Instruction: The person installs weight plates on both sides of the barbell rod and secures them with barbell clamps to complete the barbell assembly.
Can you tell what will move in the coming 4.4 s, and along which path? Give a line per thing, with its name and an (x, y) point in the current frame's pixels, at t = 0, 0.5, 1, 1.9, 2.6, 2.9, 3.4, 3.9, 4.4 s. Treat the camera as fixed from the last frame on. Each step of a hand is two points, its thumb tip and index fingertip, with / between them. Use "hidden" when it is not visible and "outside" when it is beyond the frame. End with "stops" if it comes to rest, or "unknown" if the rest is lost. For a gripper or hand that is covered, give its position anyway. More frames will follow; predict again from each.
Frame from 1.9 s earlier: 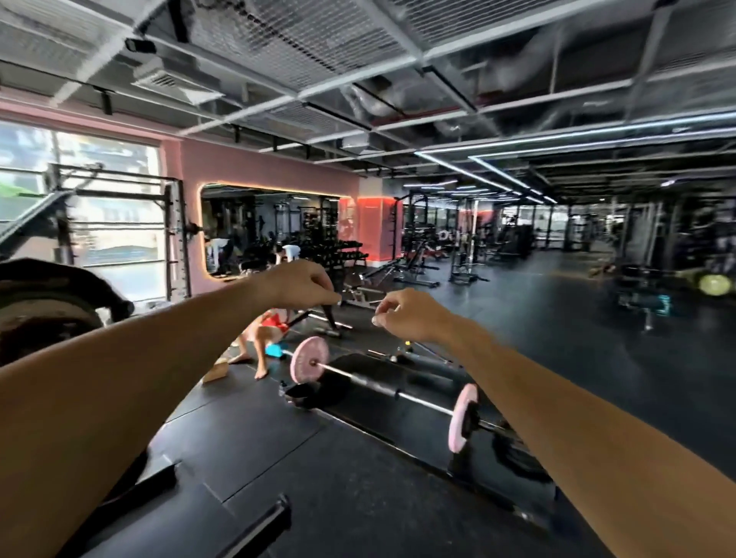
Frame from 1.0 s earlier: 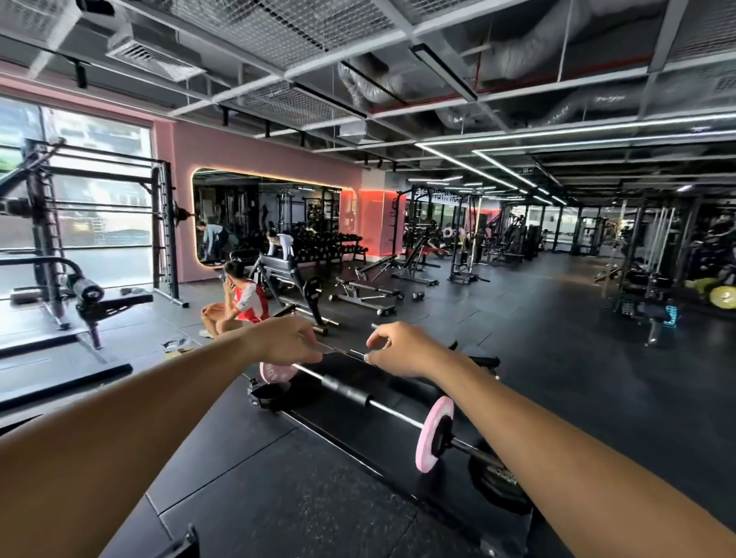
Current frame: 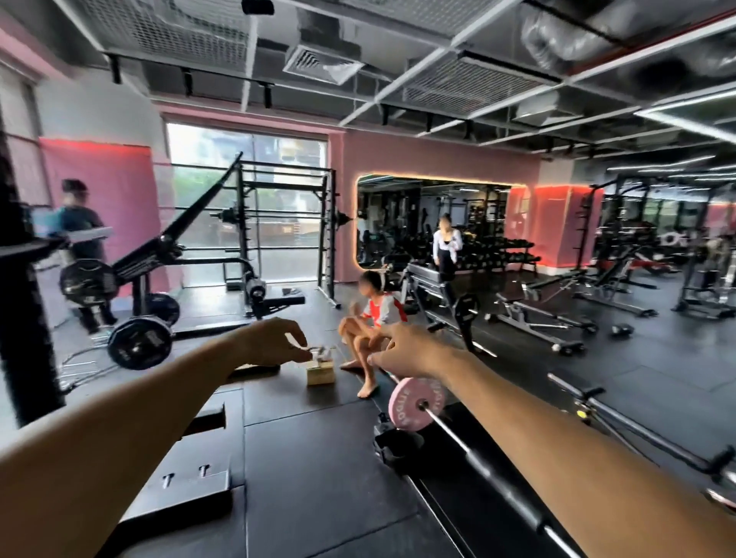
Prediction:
left hand: (308, 358)/(299, 350) (285, 307)/(277, 306) (280, 270)/(278, 268) (233, 251)/(232, 248) (185, 240)/(182, 240) (161, 240)/(157, 241) (106, 237)/(100, 238) (24, 242)/(18, 243) outside
right hand: (370, 357)/(366, 346) (319, 302)/(316, 298) (301, 266)/(299, 265) (252, 246)/(250, 246) (199, 236)/(197, 237) (175, 238)/(172, 238) (116, 233)/(114, 233) (33, 237)/(30, 237) outside

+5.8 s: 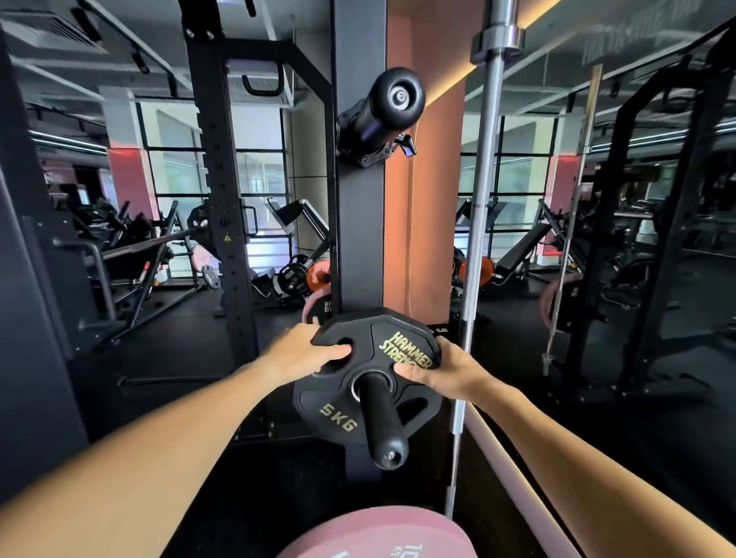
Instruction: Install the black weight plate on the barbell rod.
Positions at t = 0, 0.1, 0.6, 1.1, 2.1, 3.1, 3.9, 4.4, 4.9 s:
black 5 kg weight plate: (368, 380) (372, 392) outside outside hidden hidden outside outside outside
left hand: (351, 348)/(339, 359) (343, 369)/(331, 377) (284, 554)/(270, 536) unknown
right hand: (394, 370)/(411, 350) (401, 385)/(413, 357) outside outside unknown

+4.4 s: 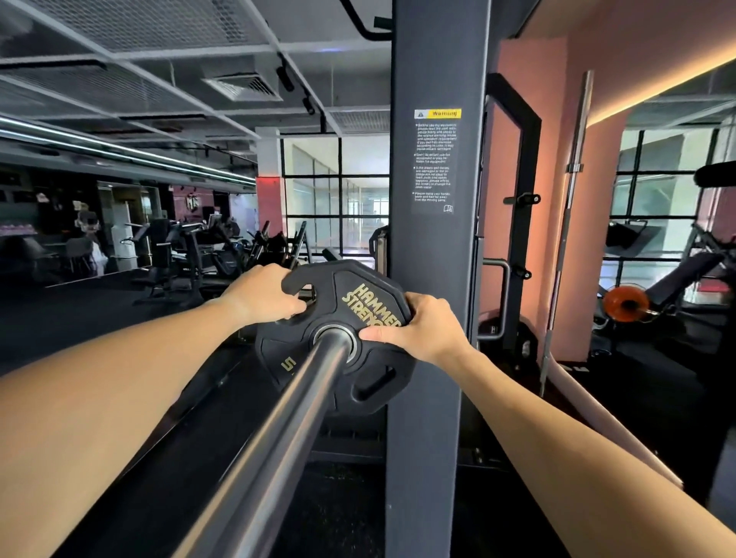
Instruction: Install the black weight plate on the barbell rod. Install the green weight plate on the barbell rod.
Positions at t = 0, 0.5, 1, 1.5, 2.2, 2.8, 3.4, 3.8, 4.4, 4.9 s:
black 5 kg weight plate: (335, 338) (339, 334) (343, 321) stops
green weight plate: outside outside outside outside outside outside outside outside outside (229, 491)
left hand: (299, 307)/(292, 307) (294, 300)/(293, 262) (561, 400)/(558, 351) outside outside outside outside unknown
right hand: (361, 332)/(384, 316) (384, 327)/(420, 297) (723, 451)/(732, 438) outside outside outside outside unknown

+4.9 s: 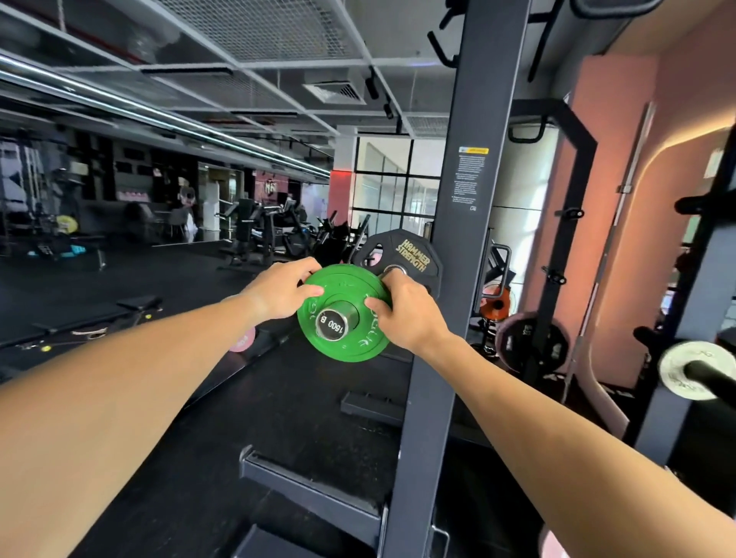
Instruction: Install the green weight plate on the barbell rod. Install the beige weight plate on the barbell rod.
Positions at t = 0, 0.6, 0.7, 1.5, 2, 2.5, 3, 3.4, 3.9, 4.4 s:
green weight plate: (344, 313) (378, 289) (384, 285) (399, 277) stops
beige weight plate: (697, 370) (697, 370) (697, 370) (697, 370) (697, 370) (697, 370) (697, 370) (686, 370) (732, 410) (707, 407)
left hand: (322, 288)/(325, 280) (364, 267)/(365, 261) (371, 265)/(371, 260) (401, 259)/(390, 254) (523, 321)/(515, 320) (697, 373)/(684, 370) (705, 368)/(691, 350) (690, 361)/(684, 351) outside/(728, 384) (705, 382)/(685, 378)
right hand: (370, 298)/(385, 290) (399, 275)/(410, 270) (404, 272)/(414, 265) (435, 275)/(443, 271) (569, 351)/(572, 354) outside outside (731, 365)/(722, 348) outside outside

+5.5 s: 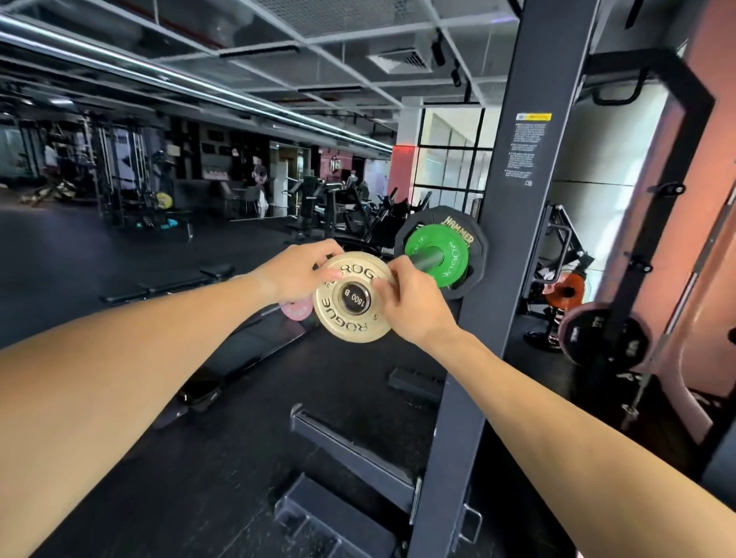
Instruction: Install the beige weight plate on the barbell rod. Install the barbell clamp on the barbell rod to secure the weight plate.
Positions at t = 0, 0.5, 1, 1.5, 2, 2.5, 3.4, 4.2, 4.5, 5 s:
beige weight plate: (355, 298) (374, 286) (417, 263) (430, 256) stops
left hand: (343, 272)/(346, 268) (365, 264)/(367, 260) (407, 248)/(408, 244) (421, 243)/(410, 241) (410, 241)/(413, 242) (440, 232)/(440, 233) outside outside outside outside
right hand: (378, 278)/(387, 281) (395, 269)/(403, 269) (434, 251)/(439, 248) (451, 258)/(459, 246) (455, 262)/(451, 255) (501, 279)/(491, 278) outside outside outside outside

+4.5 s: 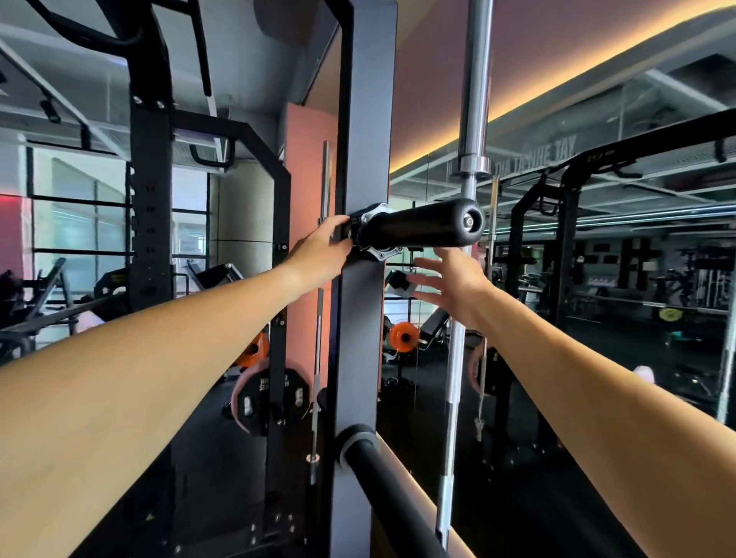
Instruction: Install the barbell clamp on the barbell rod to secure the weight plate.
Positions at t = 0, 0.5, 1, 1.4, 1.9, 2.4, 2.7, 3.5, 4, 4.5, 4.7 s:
black and silver barbell clamp: (373, 231) (393, 230) (458, 219) (420, 255) outside hidden hidden hidden hidden outside outside
left hand: (354, 236)/(355, 217) (372, 230)/(378, 212) (424, 232)/(440, 191) (359, 256)/(395, 222) unknown
right hand: (430, 243)/(419, 246) (449, 231)/(426, 228) (544, 215)/(511, 212) (508, 270)/(471, 252) unknown

